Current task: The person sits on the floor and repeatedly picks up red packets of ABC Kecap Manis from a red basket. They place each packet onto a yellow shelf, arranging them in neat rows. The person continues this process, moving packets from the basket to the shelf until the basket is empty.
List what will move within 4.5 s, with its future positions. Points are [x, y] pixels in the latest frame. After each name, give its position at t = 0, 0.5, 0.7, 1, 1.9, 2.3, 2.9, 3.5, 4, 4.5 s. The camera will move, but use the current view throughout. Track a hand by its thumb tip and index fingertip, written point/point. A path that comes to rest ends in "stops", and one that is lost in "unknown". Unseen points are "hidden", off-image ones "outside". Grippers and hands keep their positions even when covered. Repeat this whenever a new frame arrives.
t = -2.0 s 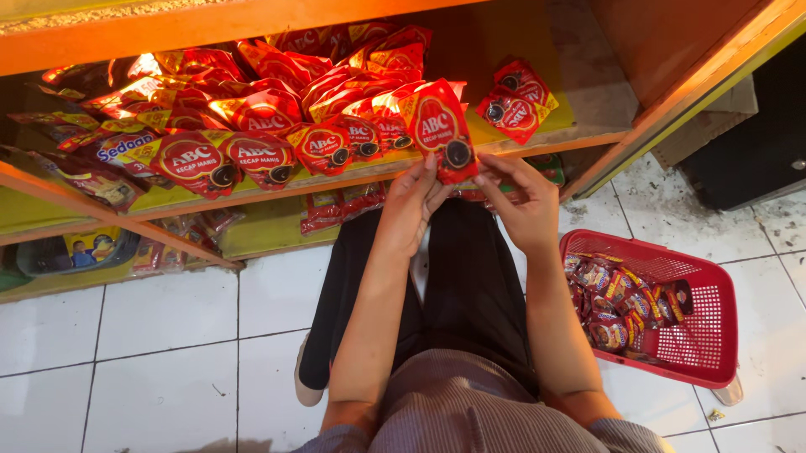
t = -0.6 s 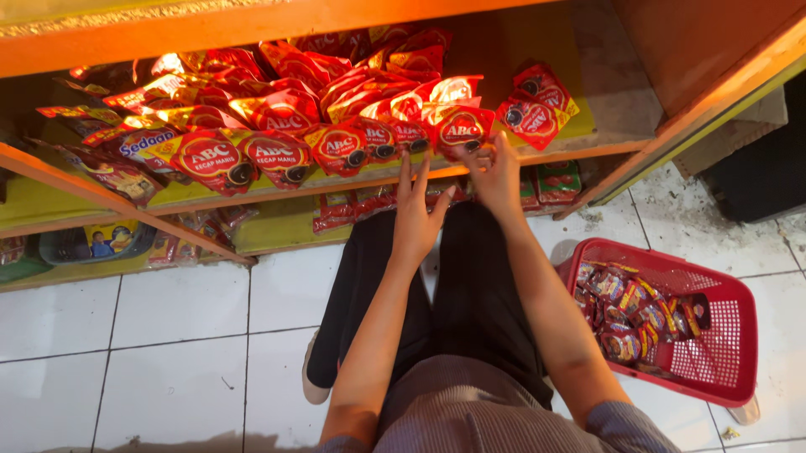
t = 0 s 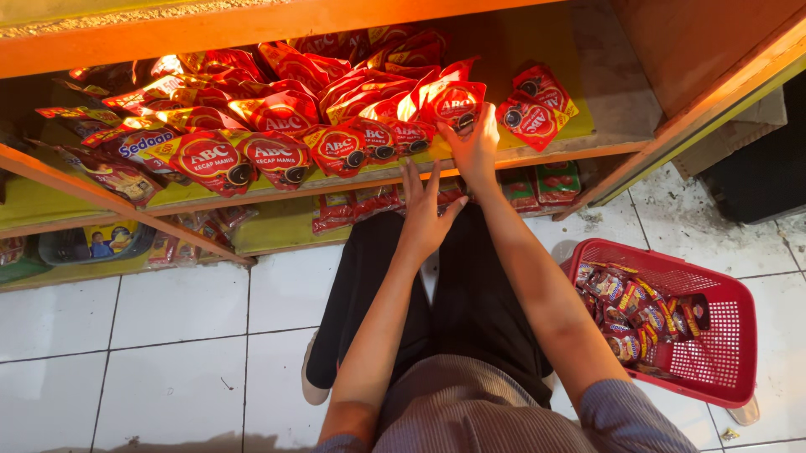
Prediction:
red ABC soy sauce pouch: [529, 123] [529, 123] [529, 123] [532, 127] [480, 188] [506, 148] [429, 132] [428, 130] [417, 136] [417, 136]
red ABC soy sauce pouch: [543, 91] [543, 91] [543, 91] [543, 91] [543, 91] [543, 91] [543, 91] [543, 91] [535, 109] [520, 138]
left hand: [466, 200]/[436, 159] [467, 202]/[439, 161] [456, 192]/[440, 164] [467, 200]/[459, 171] [478, 213]/[463, 192] [425, 157]/[427, 127] [418, 127]/[409, 111] [430, 146]/[422, 113] [461, 177]/[436, 141] [463, 180]/[442, 141]
right hand: [438, 124]/[470, 107] [434, 144]/[459, 115] [494, 142]/[514, 114] [526, 169]/[532, 142] [482, 185]/[487, 159] [524, 142]/[517, 142] [435, 132]/[441, 128] [445, 149]/[447, 133] [498, 157]/[510, 135] [525, 154]/[531, 149]

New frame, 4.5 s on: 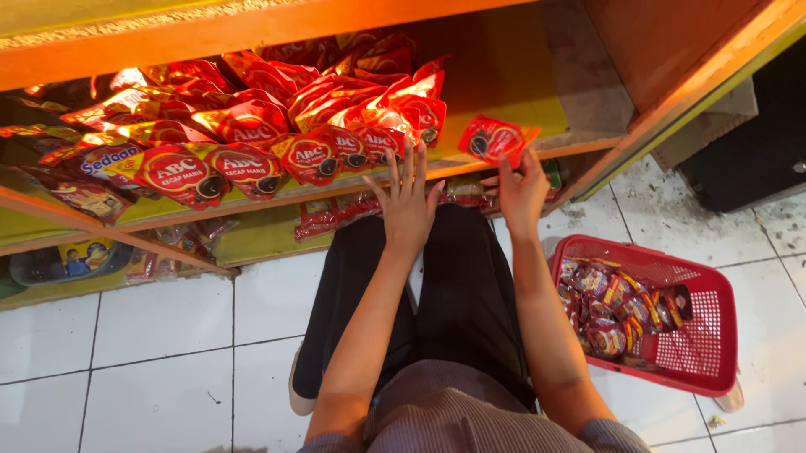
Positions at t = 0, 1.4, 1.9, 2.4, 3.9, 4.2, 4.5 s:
red ABC soy sauce pouch: [496, 140] [460, 116] [466, 132] stops
left hand: [443, 183]/[420, 146] [437, 177]/[424, 139] [487, 192]/[482, 156] [497, 200]/[484, 165] [498, 179]/[495, 149] stops
right hand: [503, 155]/[509, 150] [462, 117]/[472, 104] [526, 143]/[528, 136] [529, 152]/[529, 145] [528, 150]/[529, 137] stops

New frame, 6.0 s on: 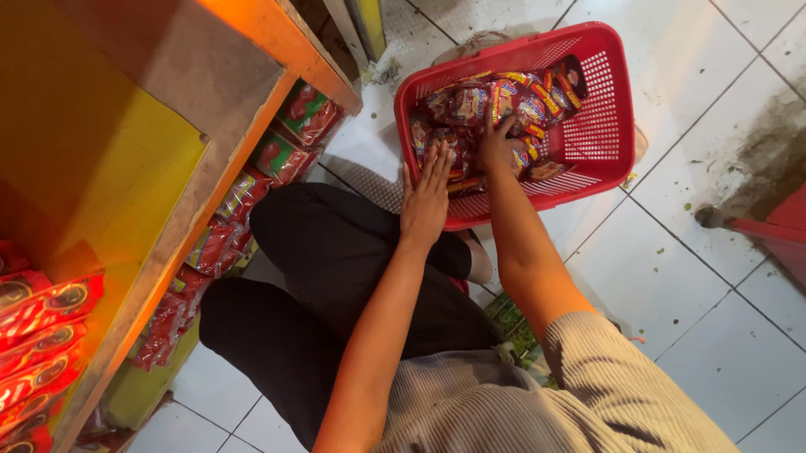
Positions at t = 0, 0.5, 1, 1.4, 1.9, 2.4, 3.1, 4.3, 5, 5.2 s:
red plastic basket: [515, 123] [515, 123] [515, 123] [515, 123] [500, 106] [520, 109] [498, 121] [514, 128] [576, 116] [564, 108]
left hand: [442, 189]/[448, 148] [444, 189]/[453, 146] [438, 185]/[447, 141] [435, 183]/[447, 141] [426, 160]/[392, 121] [441, 175]/[404, 138] [411, 175]/[394, 132] [417, 169]/[430, 129] [413, 194]/[382, 135] [374, 239]/[318, 179]
right hand: [475, 153]/[480, 117] [491, 136]/[500, 101] [497, 118]/[493, 92] [502, 122]/[506, 96] [550, 113]/[583, 81] [619, 109]/[628, 92] [602, 128]/[618, 98] [613, 141]/[639, 97] [730, 128]/[776, 58] [751, 106]/[736, 88]

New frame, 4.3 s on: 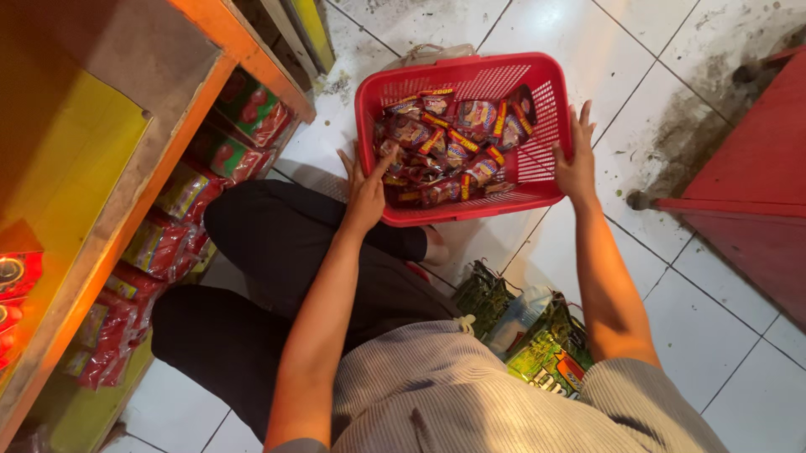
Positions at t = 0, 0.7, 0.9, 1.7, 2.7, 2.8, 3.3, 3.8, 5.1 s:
red plastic basket: [463, 137] [512, 118] [501, 106] outside outside outside outside outside outside
left hand: [376, 180]/[386, 141] [365, 200]/[331, 145] [324, 241]/[262, 185] outside outside outside outside outside [256, 446]/[227, 444]
right hand: [555, 146]/[573, 105] [641, 126]/[669, 65] [660, 107]/[647, 93] [239, 380]/[88, 396] outside outside outside outside outside

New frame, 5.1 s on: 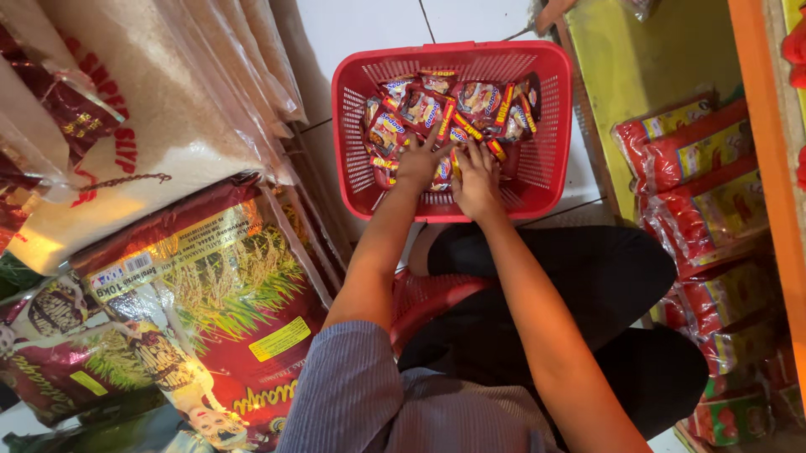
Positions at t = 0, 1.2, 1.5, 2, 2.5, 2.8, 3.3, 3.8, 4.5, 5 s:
bunch of maroon Sedaap sachets: [422, 145] [416, 132] [543, 161] outside outside outside outside outside stops
left hand: [433, 164]/[456, 143] [423, 152]/[428, 128] [521, 195]/[538, 169] outside outside outside outside outside outside outside
right hand: [455, 177]/[457, 145] [504, 169]/[511, 148] [607, 196]/[598, 170] outside outside outside outside outside outside outside

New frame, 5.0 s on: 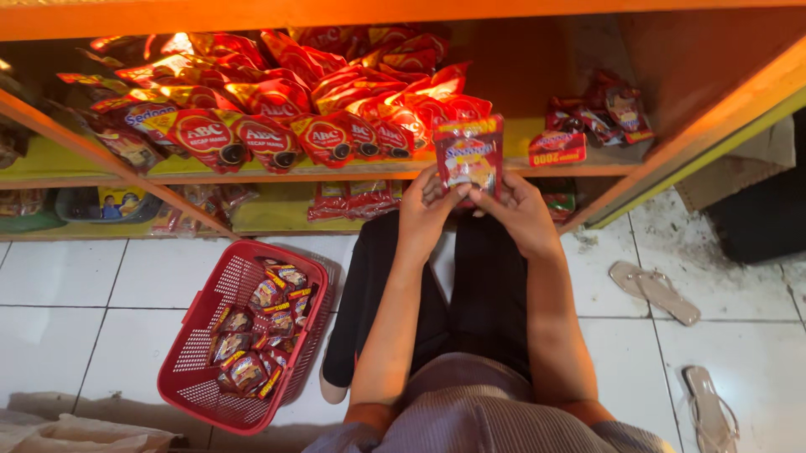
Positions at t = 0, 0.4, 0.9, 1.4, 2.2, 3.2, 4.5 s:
red ABC soy sauce pouch: [466, 112] [466, 112] [466, 112] [468, 121] [421, 136] stops
maroon Sedaap sachet: [469, 159] [474, 173] [512, 103] [512, 105] [512, 105] [517, 128] [461, 151]
left hand: [466, 188]/[454, 162] [462, 199]/[454, 175] [422, 188]/[419, 171] [410, 188]/[407, 173] [407, 175]/[402, 153] [454, 183]/[449, 160] [429, 173]/[438, 168]
right hand: [478, 193]/[477, 172] [478, 196]/[475, 185] [515, 125]/[528, 115] [488, 120]/[487, 120] [438, 139]/[440, 136] [536, 120]/[537, 132] [475, 178]/[475, 179]

